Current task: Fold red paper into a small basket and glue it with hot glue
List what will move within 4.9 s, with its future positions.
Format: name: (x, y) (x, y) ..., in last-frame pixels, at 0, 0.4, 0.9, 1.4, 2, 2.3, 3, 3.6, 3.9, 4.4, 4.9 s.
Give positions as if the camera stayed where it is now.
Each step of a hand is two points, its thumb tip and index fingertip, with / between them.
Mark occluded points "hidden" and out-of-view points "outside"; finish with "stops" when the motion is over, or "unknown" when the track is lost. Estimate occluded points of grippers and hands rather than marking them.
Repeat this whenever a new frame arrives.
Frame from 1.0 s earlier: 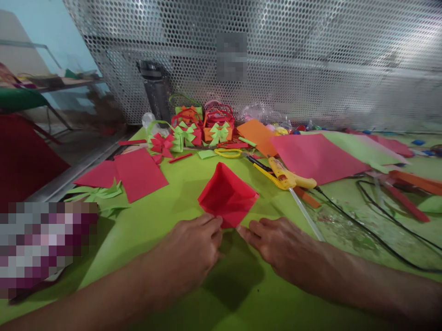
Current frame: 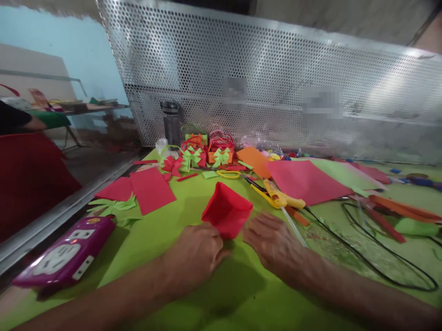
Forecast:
folded red paper: (225, 209) (224, 210) (241, 193) (255, 184) (257, 207) (252, 194) (252, 216) (253, 217) (253, 214) (253, 213) (253, 210)
right hand: (255, 241)/(248, 245) (241, 213)/(220, 201) (248, 187)/(247, 193) (262, 175)/(264, 179) (261, 199)/(250, 182) (255, 197)/(255, 193) (254, 200)/(252, 194) (252, 205)/(247, 194) (253, 207)/(245, 193) (252, 208)/(243, 192) (252, 209)/(245, 197)

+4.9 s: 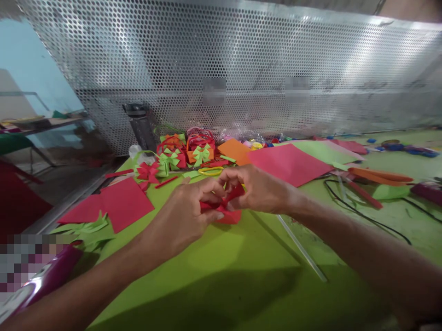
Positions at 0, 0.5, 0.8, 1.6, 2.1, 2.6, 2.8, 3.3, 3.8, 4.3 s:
folded red paper: (228, 209) (227, 216) (227, 214) (228, 217) (229, 220) stops
left hand: (223, 211)/(227, 203) (218, 210)/(223, 197) (221, 210)/(227, 198) (219, 210)/(228, 195) (220, 211)/(227, 205) (224, 214)/(230, 205) (223, 215)/(231, 207) (223, 217)/(230, 201) (226, 217)/(231, 195) (224, 214)/(227, 194)
right hand: (228, 208)/(218, 196) (225, 207)/(219, 193) (225, 206)/(219, 193) (228, 204)/(217, 191) (228, 204)/(217, 193) (227, 205)/(219, 196) (228, 206)/(220, 197) (223, 210)/(217, 194) (224, 211)/(212, 188) (226, 210)/(210, 185)

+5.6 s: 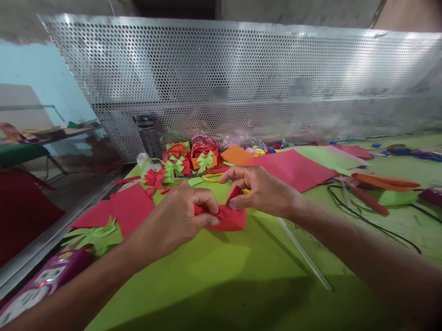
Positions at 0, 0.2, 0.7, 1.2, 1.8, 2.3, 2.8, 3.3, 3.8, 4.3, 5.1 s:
folded red paper: (229, 215) (229, 216) (229, 211) (229, 214) (226, 210) (232, 220) (232, 222) (233, 227) (231, 228) (230, 226) (230, 223)
left hand: (216, 215)/(215, 218) (218, 217)/(216, 224) (221, 218)/(220, 229) (223, 215)/(223, 214) (227, 217)/(222, 230) (219, 213)/(220, 206) (220, 214)/(221, 217) (224, 216)/(223, 222) (227, 217)/(224, 224) (228, 217)/(226, 223) (229, 214)/(229, 221)
right hand: (230, 207)/(220, 185) (229, 209)/(220, 187) (229, 207)/(218, 186) (228, 209)/(219, 187) (227, 212)/(216, 191) (230, 207)/(224, 190) (235, 205)/(234, 207) (235, 209)/(231, 214) (238, 209)/(232, 216) (236, 211)/(235, 218) (234, 210)/(236, 216)

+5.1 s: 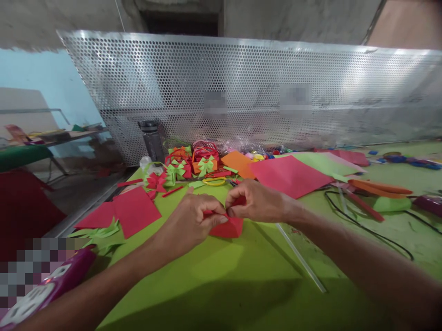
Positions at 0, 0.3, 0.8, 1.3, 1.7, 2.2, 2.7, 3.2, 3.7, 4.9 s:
left hand: (227, 216)/(227, 223) (225, 219)/(223, 224) (222, 215)/(226, 217) (226, 219)/(230, 204) (223, 218)/(230, 197) (223, 219)/(228, 205) (225, 222)/(230, 208) (223, 221)/(228, 208) (222, 220)/(235, 198) (222, 219)/(236, 193)
right hand: (233, 213)/(235, 218) (233, 213)/(233, 219) (231, 209)/(230, 212) (229, 214)/(224, 207) (227, 214)/(217, 193) (227, 215)/(215, 199) (226, 217)/(214, 202) (228, 214)/(218, 196) (229, 214)/(214, 192) (230, 218)/(214, 196)

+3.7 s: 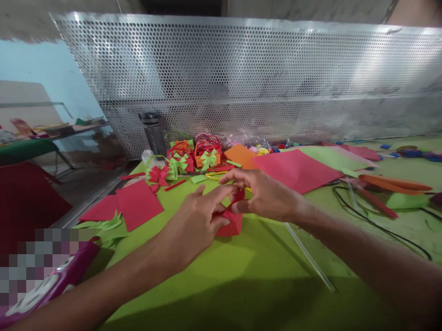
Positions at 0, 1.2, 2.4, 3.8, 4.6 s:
left hand: (226, 215)/(240, 192) (226, 214)/(242, 187) (229, 220)/(224, 226) (224, 207)/(222, 206) (222, 210)/(222, 217)
right hand: (234, 209)/(218, 186) (235, 213)/(218, 190) (231, 211)/(219, 187) (226, 205)/(220, 184) (227, 202)/(222, 181)

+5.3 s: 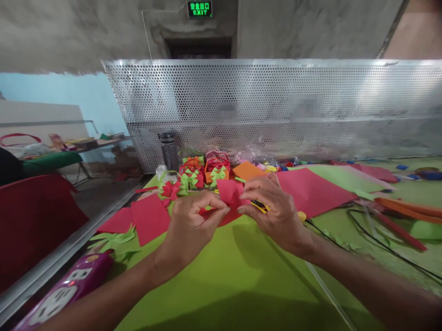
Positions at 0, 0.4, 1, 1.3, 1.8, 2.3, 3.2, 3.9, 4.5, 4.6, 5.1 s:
folded red paper: (229, 202) (230, 223) (228, 233) (229, 238) (229, 239) (230, 240) (238, 237) (237, 242) (238, 252) (235, 250) (238, 248)
left hand: (226, 206)/(227, 213) (228, 210)/(229, 216) (228, 210)/(237, 203) (226, 214)/(232, 212) (229, 214)/(234, 220) (227, 217)/(235, 222) (228, 211)/(227, 226) (232, 214)/(233, 223) (236, 210)/(236, 221) (237, 212)/(233, 222) (236, 215)/(235, 223)
right hand: (241, 202)/(242, 202) (238, 208)/(240, 211) (241, 209)/(241, 216) (239, 211)/(240, 220) (236, 212)/(240, 221) (237, 214)/(239, 225) (240, 207)/(241, 212) (244, 209)/(238, 216) (240, 210)/(240, 221) (238, 210)/(239, 220) (242, 210)/(241, 222)

